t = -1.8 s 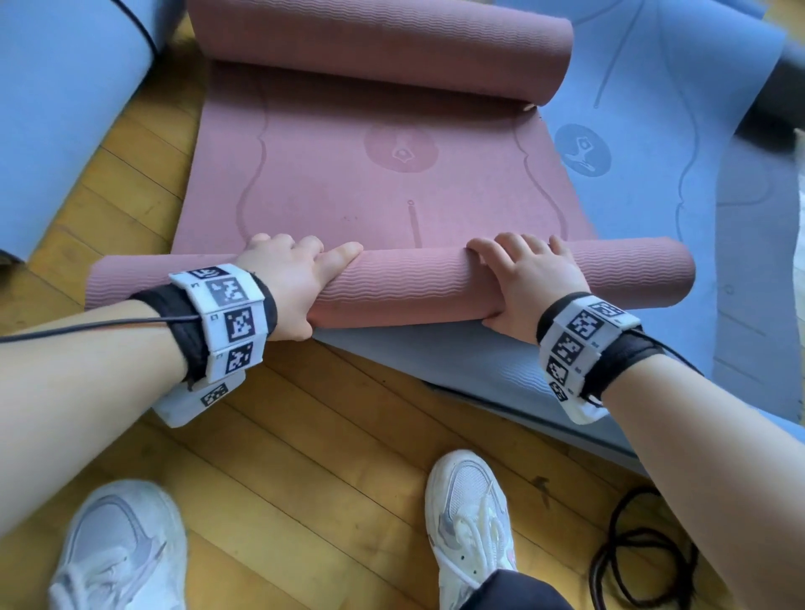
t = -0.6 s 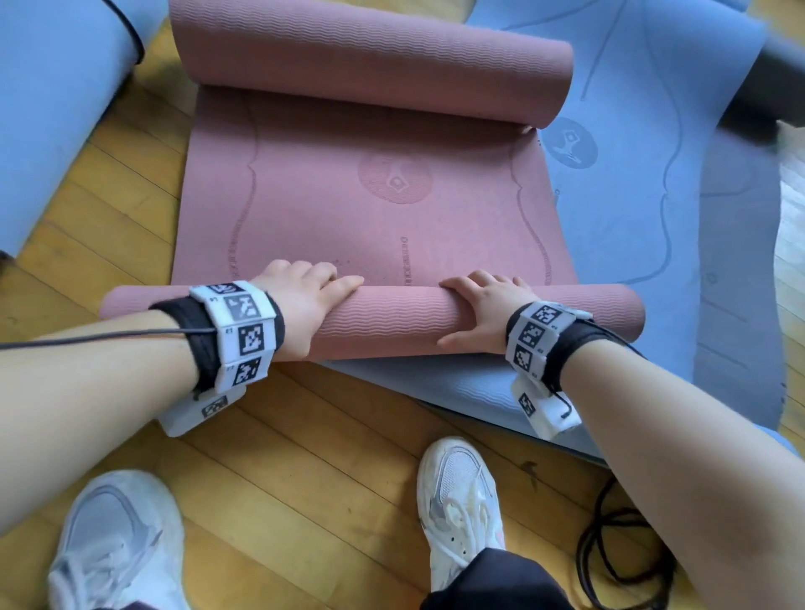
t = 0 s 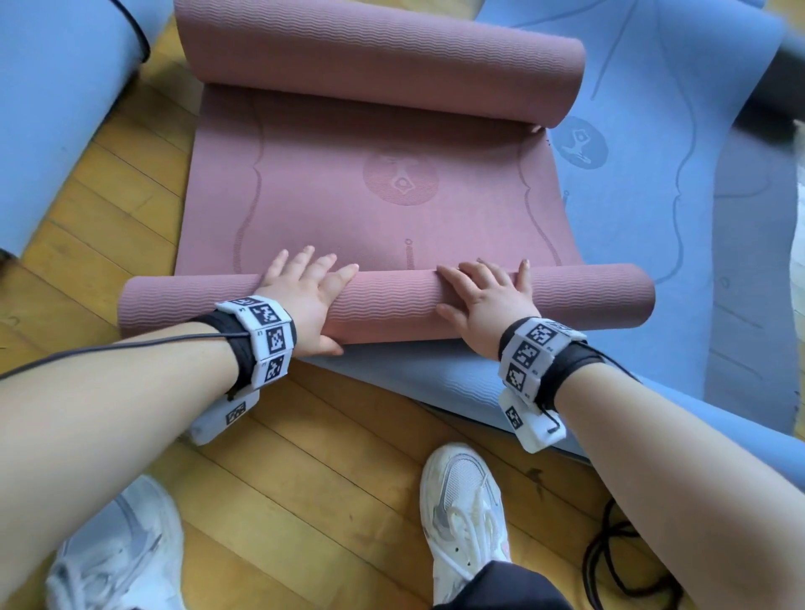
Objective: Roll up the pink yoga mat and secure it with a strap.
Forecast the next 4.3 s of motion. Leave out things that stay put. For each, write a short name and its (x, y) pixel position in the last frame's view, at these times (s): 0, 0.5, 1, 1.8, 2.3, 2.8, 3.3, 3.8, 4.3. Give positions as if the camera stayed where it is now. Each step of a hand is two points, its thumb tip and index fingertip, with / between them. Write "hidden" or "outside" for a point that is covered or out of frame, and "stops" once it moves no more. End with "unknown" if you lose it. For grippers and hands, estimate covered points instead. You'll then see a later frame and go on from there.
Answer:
pink yoga mat: (387, 226) (389, 224) (385, 221) (397, 236) (397, 263) (390, 254) (393, 252) (391, 240) (393, 231)
left hand: (348, 348)/(354, 257) (346, 341)/(353, 248) (337, 302)/(336, 234) (310, 334)/(348, 245) (302, 360)/(350, 282) (346, 349)/(349, 273) (355, 336)/(349, 251) (352, 311)/(347, 234) (314, 302)/(350, 220)
right hand: (435, 300)/(439, 262) (431, 273)/(440, 234) (440, 303)/(440, 228) (489, 340)/(481, 256) (438, 367)/(455, 290) (441, 285)/(454, 267) (433, 296)/(449, 247) (433, 258)/(452, 226) (452, 318)/(442, 225)

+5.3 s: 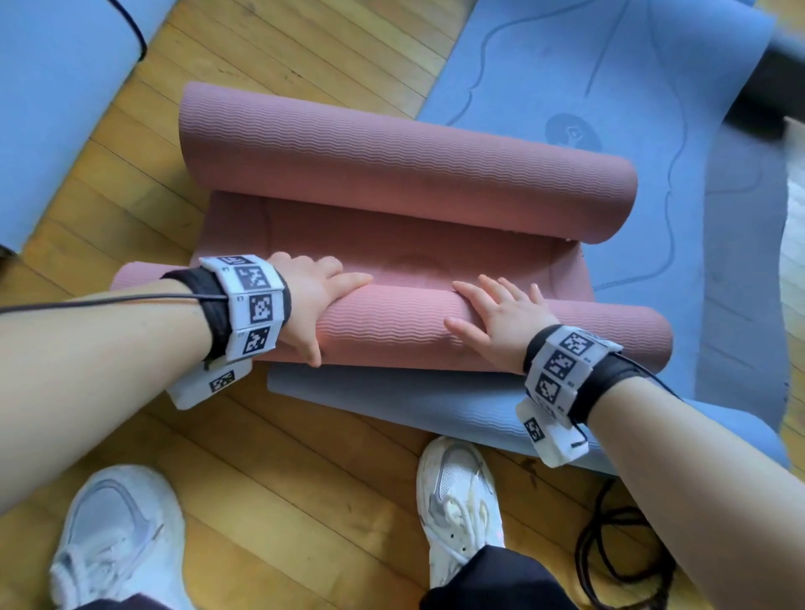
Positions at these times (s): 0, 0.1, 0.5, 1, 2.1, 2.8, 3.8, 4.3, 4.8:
pink yoga mat: (402, 277) (402, 274) (400, 259) (395, 259) (423, 252) (418, 296) (415, 264) (413, 250) (388, 255)
left hand: (325, 361)/(371, 267) (334, 344)/(368, 253) (354, 308)/(337, 248) (344, 298)/(337, 242) (328, 323)/(357, 216) (365, 333)/(364, 251) (349, 323)/(356, 232) (324, 296)/(354, 212) (286, 329)/(309, 230)
right hand: (445, 316)/(456, 280) (453, 298)/(460, 273) (444, 266)/(454, 240) (412, 283)/(428, 250) (508, 329)/(492, 228) (472, 293)/(473, 270) (463, 259)/(471, 242) (484, 315)/(472, 232) (472, 330)/(452, 241)

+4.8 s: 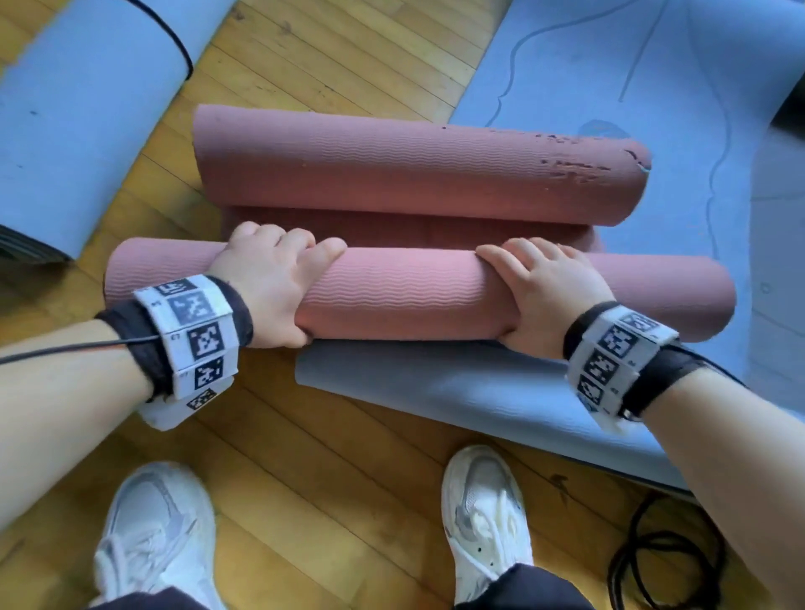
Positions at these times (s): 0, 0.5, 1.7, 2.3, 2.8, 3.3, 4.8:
pink yoga mat: (418, 264) (420, 308) (425, 275) (424, 261) (425, 254) (426, 305) (421, 239)
left hand: (317, 335)/(341, 239) (375, 314)/(361, 286) (377, 319)/(357, 253) (362, 312)/(360, 238) (347, 317)/(363, 225) (336, 366)/(359, 283) (352, 244)/(363, 199)
right hand: (501, 340)/(481, 250) (470, 285)/(488, 284) (441, 283)/(463, 259) (472, 341)/(461, 248) (479, 334)/(459, 243) (483, 374)/(453, 288) (442, 241)/(465, 219)

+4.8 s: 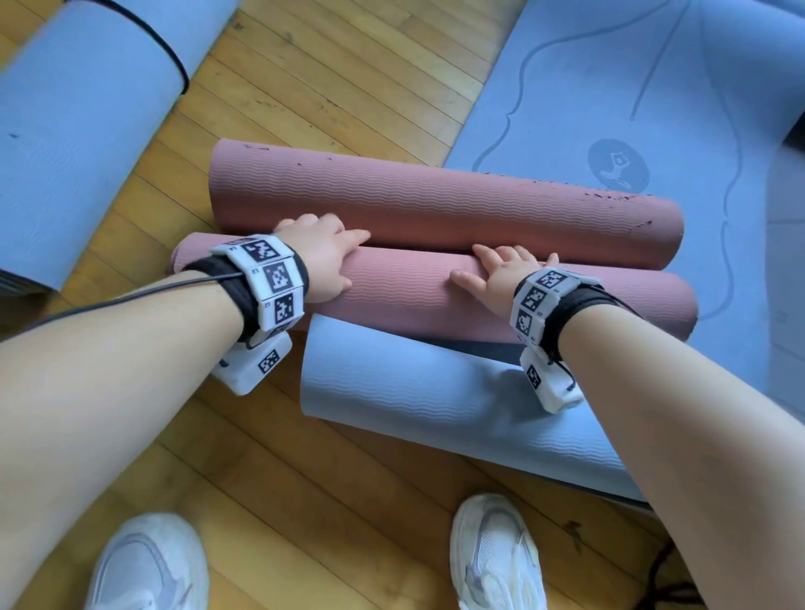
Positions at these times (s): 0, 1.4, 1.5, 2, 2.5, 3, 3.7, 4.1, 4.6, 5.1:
pink yoga mat: (430, 270) (429, 246) (427, 255) (412, 296) (412, 275) (408, 261) (403, 239) (400, 225) (403, 214) (404, 228)
left hand: (357, 277)/(368, 227) (354, 305)/(369, 217) (351, 318)/(366, 231) (362, 303)/(342, 255) (352, 247)/(334, 216) (354, 242)/(336, 216) (353, 236)/(333, 200) (353, 194)/(332, 173) (352, 274)/(345, 180) (325, 292)/(349, 203)
right hand: (452, 273)/(476, 247) (475, 318)/(465, 228) (477, 327)/(464, 238) (435, 292)/(449, 258) (438, 261)/(452, 230) (433, 233)/(453, 210) (436, 212)/(454, 193) (437, 216)/(454, 184) (435, 198)/(451, 179) (463, 285)/(450, 199)

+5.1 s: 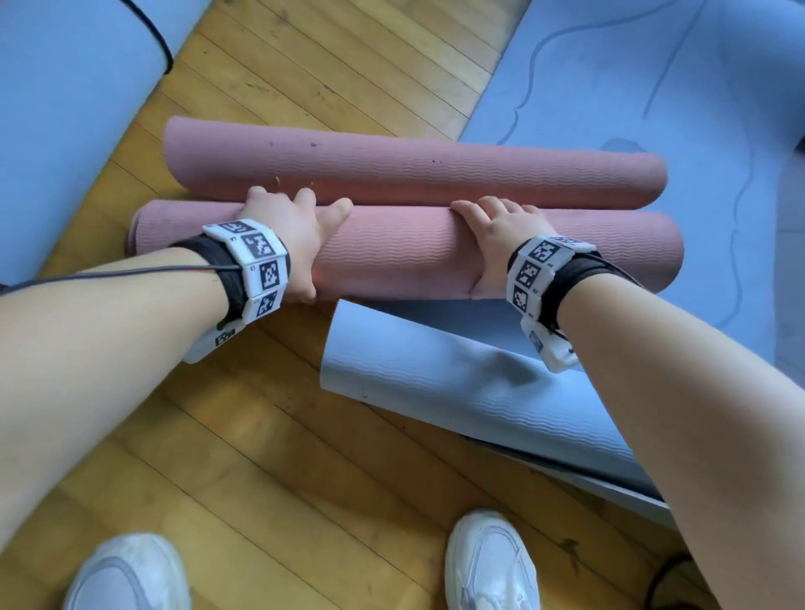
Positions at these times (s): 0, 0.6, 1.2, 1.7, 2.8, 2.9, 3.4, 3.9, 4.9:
pink yoga mat: (405, 233) (399, 292) (394, 272) (396, 257) (395, 225) (398, 225) (383, 280) (381, 244) (402, 220)
left hand: (318, 300)/(346, 204) (340, 282)/(321, 226) (345, 232)/(315, 170) (348, 269)/(320, 191) (320, 272)/(340, 169) (318, 270)/(338, 172) (302, 325)/(318, 225) (304, 264)/(324, 201) (315, 269)/(350, 160)
right hand: (465, 295)/(454, 201) (434, 276)/(446, 244) (432, 261)/(448, 217) (432, 225)/(455, 188) (464, 283)/(452, 181) (465, 277)/(452, 183) (451, 324)/(439, 231) (462, 249)/(468, 203) (508, 269)/(493, 171)

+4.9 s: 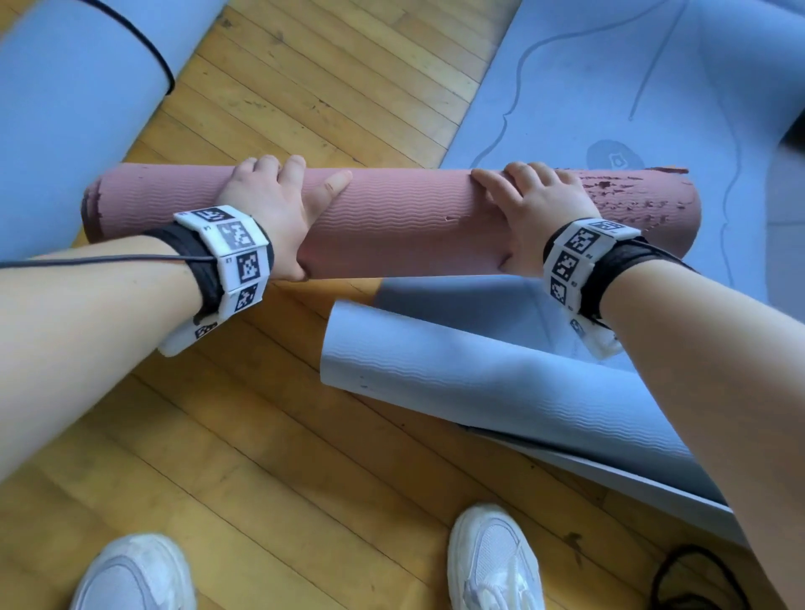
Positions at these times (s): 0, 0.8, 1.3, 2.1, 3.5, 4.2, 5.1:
pink yoga mat: (396, 221) (610, 403) (657, 427) (642, 432) (790, 490) hidden hidden
black cord strap: (698, 581) (698, 581) (698, 581) (656, 605) outside hidden hidden
left hand: (313, 271)/(344, 165) (510, 418)/(592, 321) (639, 477)/(691, 373) (632, 483)/(681, 395) outside/(724, 340) unknown
right hand: (501, 266)/(482, 171) (704, 495)/(725, 383) outside outside outside unknown

